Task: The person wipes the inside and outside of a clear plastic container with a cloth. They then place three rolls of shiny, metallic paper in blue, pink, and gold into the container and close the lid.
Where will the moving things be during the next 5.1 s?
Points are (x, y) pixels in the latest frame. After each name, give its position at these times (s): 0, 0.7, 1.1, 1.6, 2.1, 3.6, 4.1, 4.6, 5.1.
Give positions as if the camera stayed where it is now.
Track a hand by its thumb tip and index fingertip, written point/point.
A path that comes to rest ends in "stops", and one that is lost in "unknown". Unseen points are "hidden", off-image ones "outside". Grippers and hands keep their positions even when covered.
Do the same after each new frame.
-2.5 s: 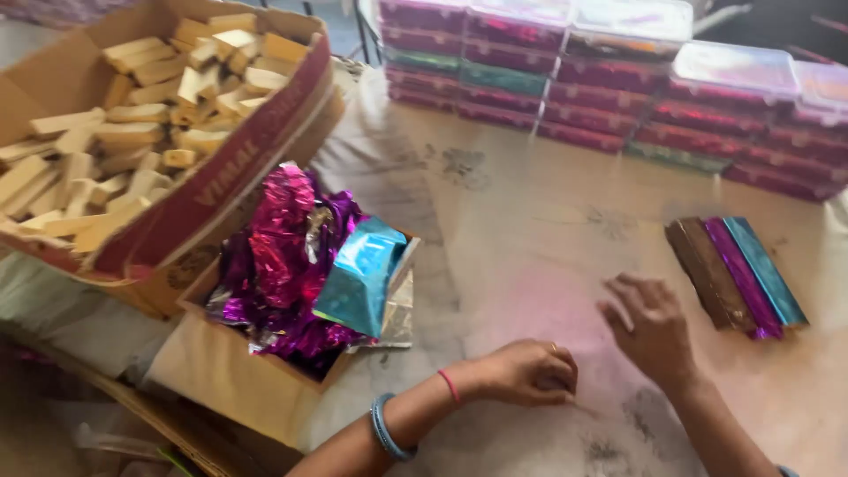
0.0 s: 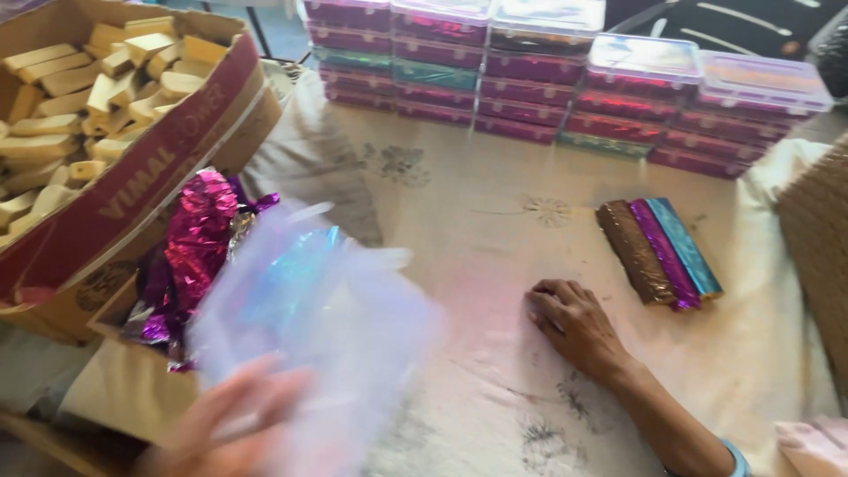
clear plastic container with hinged lid: (322, 344) (526, 273) (532, 280) (521, 269) (534, 262) (533, 276) stops
pale pink wiping cloth: (814, 445) outside (841, 425) (537, 207) (475, 223) (476, 222) (498, 251) (479, 224) (567, 235)
left hand: (367, 415)/(360, 392) (513, 309)/(491, 252) (515, 331)/(510, 252) (507, 333)/(481, 231) (495, 303)/(465, 226) (502, 328)/(466, 228) (500, 329)/(468, 228) (499, 327)/(471, 229) (501, 331)/(477, 229)
right hand: (536, 316)/(532, 297) (773, 467)/(811, 437) (836, 450)/outside (558, 247)/(559, 216) (481, 282)/(481, 253) (493, 268)/(494, 240) (535, 294)/(522, 280) (494, 263)/(489, 242) (585, 247)/(589, 231)

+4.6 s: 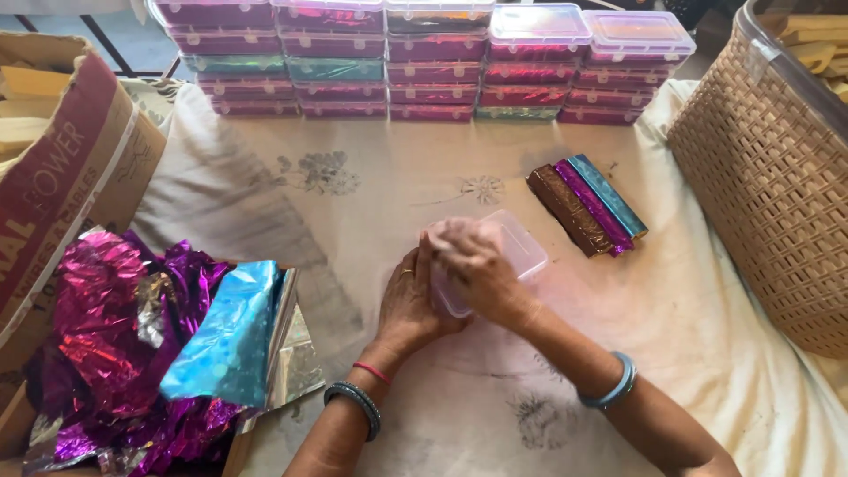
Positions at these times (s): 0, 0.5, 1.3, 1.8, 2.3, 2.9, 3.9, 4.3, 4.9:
clear plastic container with hinged lid: (490, 262) (484, 264) (457, 246) (462, 244) (461, 234) (474, 246) (465, 255) (463, 264) (451, 239)
pale pink wiping cloth: (465, 238) (535, 224) (510, 218) (497, 221) (560, 201) (534, 218) (473, 254) (512, 208) (488, 239)
left hand: (467, 322)/(418, 230) (471, 326)/(425, 229) (449, 265)/(413, 238) (451, 264)/(413, 240) (415, 251)/(413, 244) (416, 254)/(429, 258) (417, 255)/(422, 244) (432, 261)/(429, 248) (451, 286)/(427, 235)
right hand: (448, 260)/(439, 239) (529, 223)/(528, 207) (496, 253)/(494, 229) (488, 260)/(482, 236) (547, 229)/(547, 213) (542, 230)/(529, 213) (460, 281)/(439, 260) (503, 242)/(499, 215) (469, 274)/(478, 234)

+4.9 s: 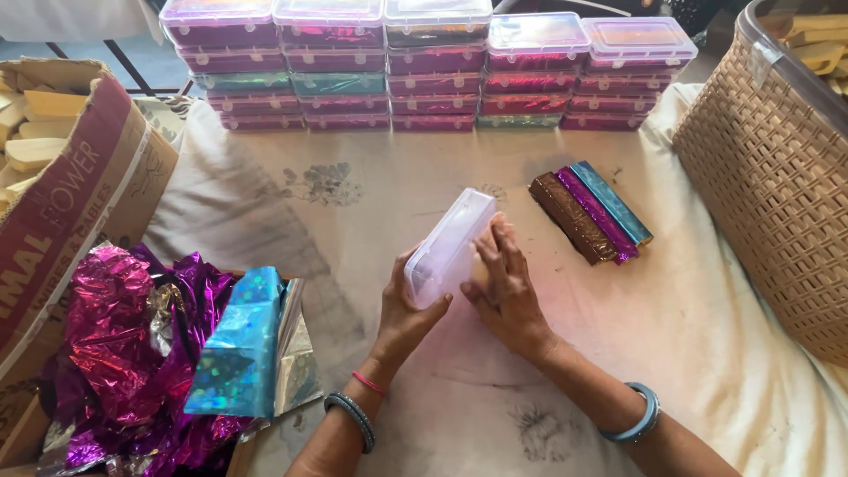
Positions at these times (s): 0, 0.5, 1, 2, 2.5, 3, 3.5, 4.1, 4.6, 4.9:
clear plastic container with hinged lid: (449, 248) (466, 254) (474, 252) (486, 272) (487, 287) (479, 291) (480, 285) (440, 297) (421, 270) (464, 294)
pale pink wiping cloth: (485, 248) (536, 213) (430, 317) (545, 252) (540, 242) (490, 284) (477, 294) (488, 251) (492, 260) (512, 228)
left hand: (450, 295)/(426, 245) (452, 301)/(443, 248) (461, 299)/(450, 254) (463, 332)/(471, 271) (499, 354)/(465, 268) (486, 333)/(466, 269) (482, 329)/(464, 269) (420, 287)/(417, 261) (377, 265)/(376, 246) (409, 269)/(402, 240)
right hand: (467, 283)/(475, 243) (539, 238)/(533, 215) (447, 332)/(431, 320) (550, 242)/(534, 235) (521, 273)/(530, 240) (479, 320)/(477, 299) (471, 325)/(469, 302) (485, 275)/(480, 249) (486, 279)/(484, 261) (518, 251)/(510, 240)

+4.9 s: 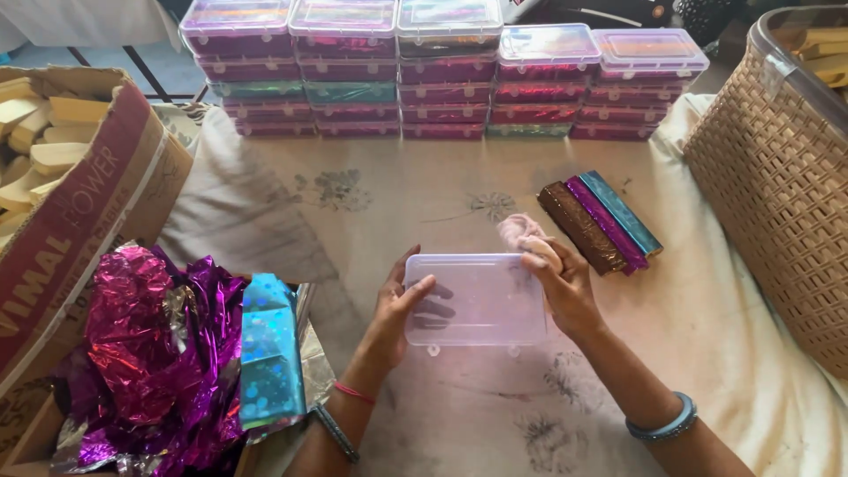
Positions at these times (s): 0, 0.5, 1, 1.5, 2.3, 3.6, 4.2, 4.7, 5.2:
clear plastic container with hinged lid: (474, 301) (436, 265) (444, 252) (500, 274) (485, 279) (497, 274) stops
pale pink wiping cloth: (523, 236) (521, 264) (452, 307) (582, 219) (506, 210) (489, 275) (480, 209) (543, 228) (551, 225)
left hand: (421, 275)/(414, 246) (388, 272)/(385, 264) (403, 272)/(388, 259) (480, 354)/(478, 271) (491, 332)/(426, 251) (490, 332)/(425, 251) (491, 332)/(422, 250) (492, 336)/(426, 251) (499, 343)/(447, 254)
right hand: (529, 259)/(521, 247) (516, 278)/(509, 265) (464, 339)/(444, 317) (570, 240)/(567, 217) (500, 240)/(496, 221) (495, 303)/(487, 271) (478, 229)/(477, 215) (532, 235)/(536, 225) (540, 245)/(546, 226)

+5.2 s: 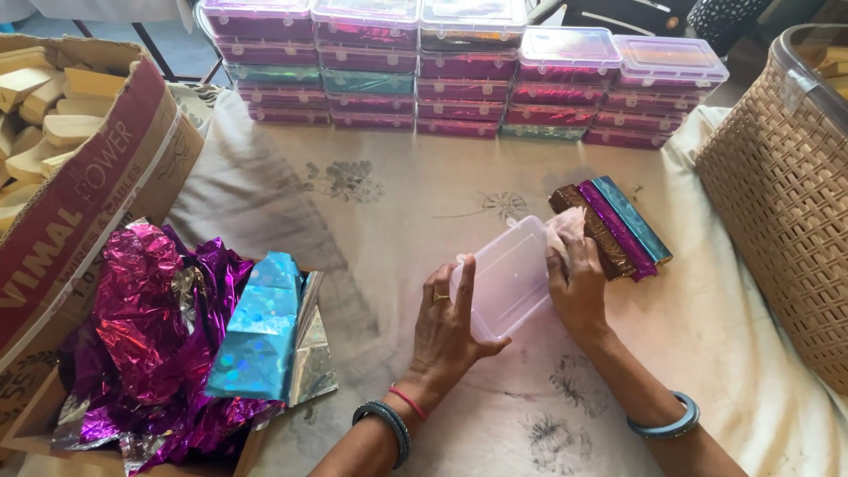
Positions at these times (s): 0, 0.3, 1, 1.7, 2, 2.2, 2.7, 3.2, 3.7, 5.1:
clear plastic container with hinged lid: (505, 281) (497, 281) (501, 263) (494, 296) (478, 302) (476, 308) (466, 325) (488, 296) (478, 298) (463, 281)
pale pink wiping cloth: (564, 232) (517, 247) (540, 240) (535, 258) (507, 261) (519, 257) (480, 293) (505, 264) (499, 268) (546, 251)
left hand: (507, 347)/(462, 255) (507, 340)/(449, 254) (529, 345)/(472, 266) (406, 265)/(403, 246) (418, 261)/(418, 245) (412, 260)/(426, 259) (410, 260)/(425, 257) (443, 283)/(439, 248) (450, 286)/(438, 245) (397, 250)/(421, 245)
right hand: (553, 251)/(559, 232) (515, 278)/(508, 257) (525, 267)/(532, 241) (520, 283)/(534, 254) (476, 357)/(504, 259) (481, 336)/(509, 266) (461, 405)/(473, 299) (539, 346)/(503, 288) (531, 320)/(509, 287) (539, 272)/(539, 237)

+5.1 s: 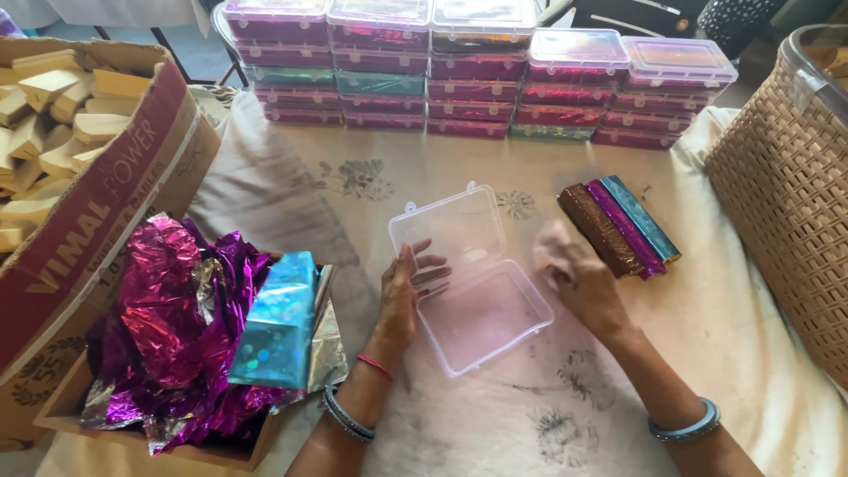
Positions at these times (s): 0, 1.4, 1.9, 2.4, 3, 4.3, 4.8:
clear plastic container with hinged lid: (470, 278) (481, 278) (482, 281) (484, 285) (479, 289) (485, 289) (488, 280)
pale pink wiping cloth: (553, 249) (489, 257) (426, 257) (502, 239) (471, 249) (512, 233) (447, 310)
left hand: (405, 247)/(428, 243) (415, 252)/(440, 233) (398, 250)/(433, 224) (427, 258)/(456, 236) (403, 255)/(447, 233) (456, 274)/(461, 246) (447, 268)/(459, 248)
right hand: (545, 270)/(546, 236) (495, 243)/(509, 222) (433, 293)/(418, 269) (501, 247)/(503, 241) (477, 252)/(475, 226) (506, 241)/(502, 230) (459, 309)/(451, 302)

